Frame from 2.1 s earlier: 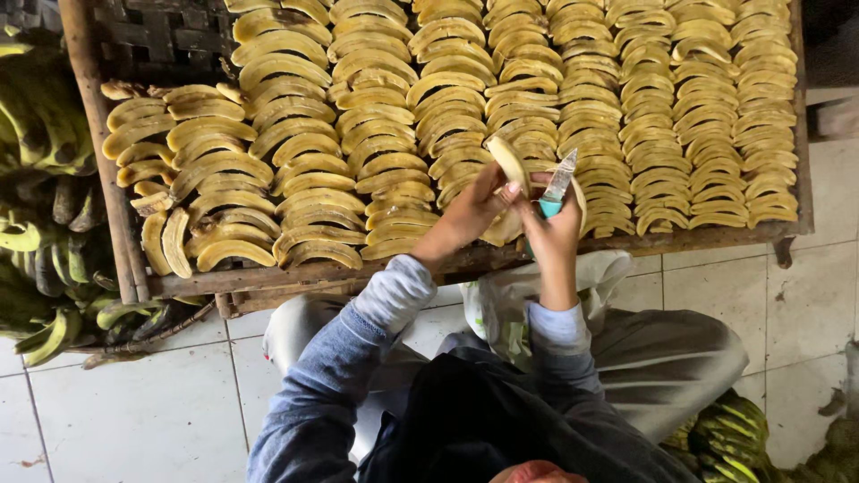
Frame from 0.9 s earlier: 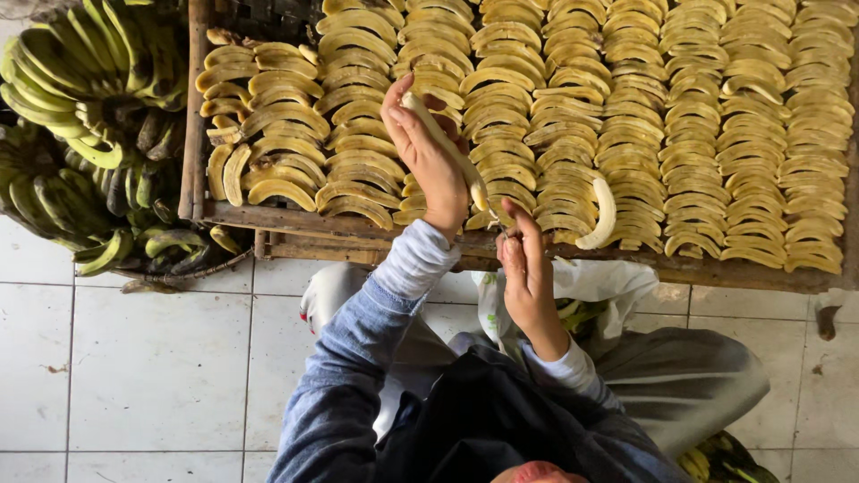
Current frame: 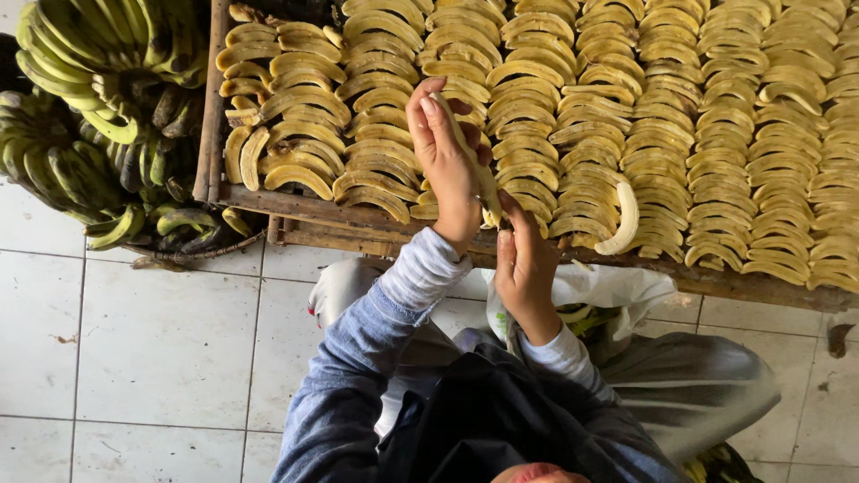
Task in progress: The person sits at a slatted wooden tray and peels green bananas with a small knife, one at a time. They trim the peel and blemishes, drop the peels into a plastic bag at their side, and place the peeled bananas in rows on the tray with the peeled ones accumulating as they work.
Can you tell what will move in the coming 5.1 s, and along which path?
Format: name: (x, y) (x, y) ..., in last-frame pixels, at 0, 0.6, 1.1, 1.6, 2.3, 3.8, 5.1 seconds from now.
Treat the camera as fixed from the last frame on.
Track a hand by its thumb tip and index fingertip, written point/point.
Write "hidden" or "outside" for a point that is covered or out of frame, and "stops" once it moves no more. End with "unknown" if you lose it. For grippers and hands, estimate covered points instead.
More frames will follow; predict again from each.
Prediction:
small knife with teal handle: (503, 221) hidden hidden hidden (399, 153) outside (307, 18)
peeled banana: (470, 156) (485, 167) (485, 171) (477, 174) (382, 168) (348, 126) (319, 139)
left hand: (428, 101)/(441, 82) (452, 106)/(469, 102) (463, 121)/(477, 120) (461, 127)/(485, 120) (383, 100)/(412, 78) (288, 104)/(296, 73) (247, 124)/(251, 96)
right hand: (506, 228)/(509, 193) (502, 200)/(505, 167) (490, 186)/(495, 148) (480, 154)/(479, 123) (410, 159)/(373, 138) (227, 0)/outside (292, 32)/(314, 24)

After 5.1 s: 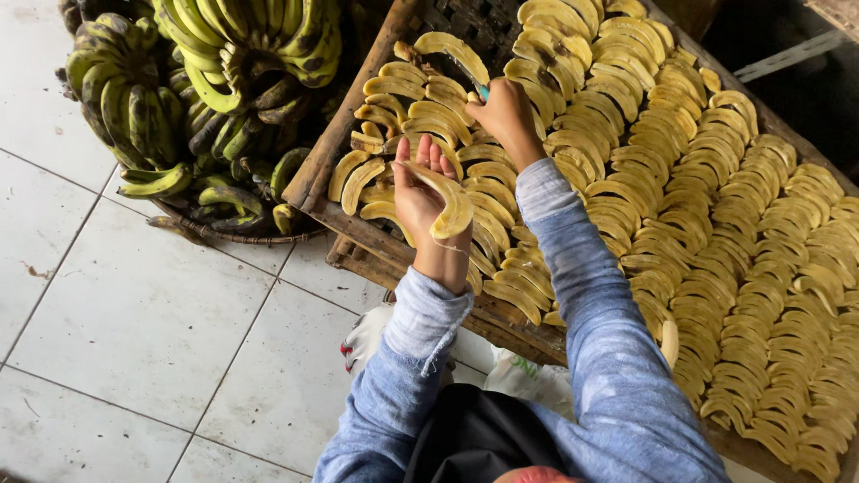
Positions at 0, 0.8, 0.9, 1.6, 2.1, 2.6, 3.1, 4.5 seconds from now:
small knife with teal handle: (481, 90) (481, 27) (475, 36) (462, 26) (460, 30) (487, 159) (512, 67) (444, 87)
peeled banana: (451, 201) (450, 192) (449, 192) (457, 200) (461, 195) (436, 151) (463, 81) (463, 52)
left hand: (392, 163)/(405, 139) (397, 133)/(399, 117) (400, 136)/(398, 121) (424, 145)/(420, 128) (424, 144)/(425, 126) (434, 120)/(417, 97) (368, 127)/(338, 112) (431, 137)/(402, 95)
right hand: (461, 96)/(483, 97) (456, 36)/(470, 37) (454, 48)/(471, 41) (429, 32)/(443, 27) (438, 33)/(449, 35) (468, 183)/(469, 175) (478, 76)/(478, 75) (427, 116)/(433, 111)

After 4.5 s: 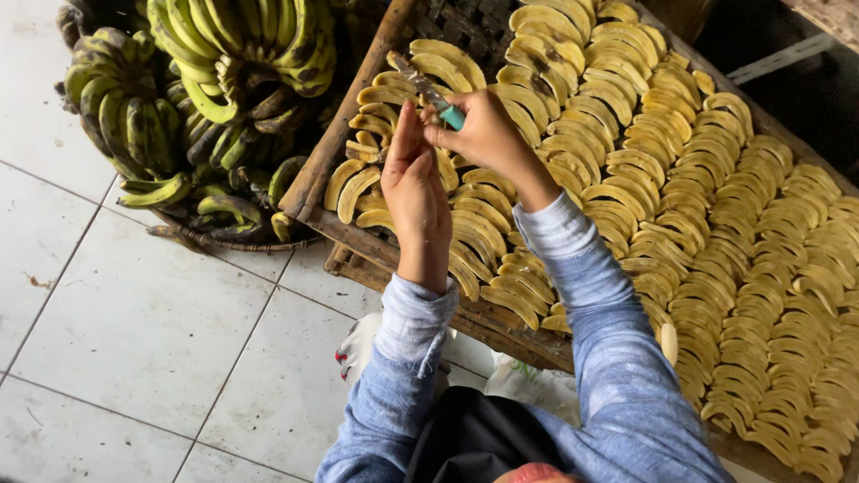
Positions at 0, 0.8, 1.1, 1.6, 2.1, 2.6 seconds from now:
small knife with teal handle: (434, 98) (396, 2) (587, 143) (706, 350) (702, 366) (772, 397)
whole pale peeled banana: (668, 343) (668, 343) (668, 343) (684, 363) (684, 374) (797, 437)
left hand: (422, 147)/(393, 106) (377, 145)/(357, 131) (405, 126)/(399, 109) (629, 227)/(630, 217) (675, 304)/(678, 293) (722, 362)/(727, 325)
right hand: (417, 128)/(423, 122) (367, 8)/(379, 6) (561, 139)/(563, 139) (692, 335)/(707, 342) (668, 356)/(687, 369) (744, 386)/(727, 376)

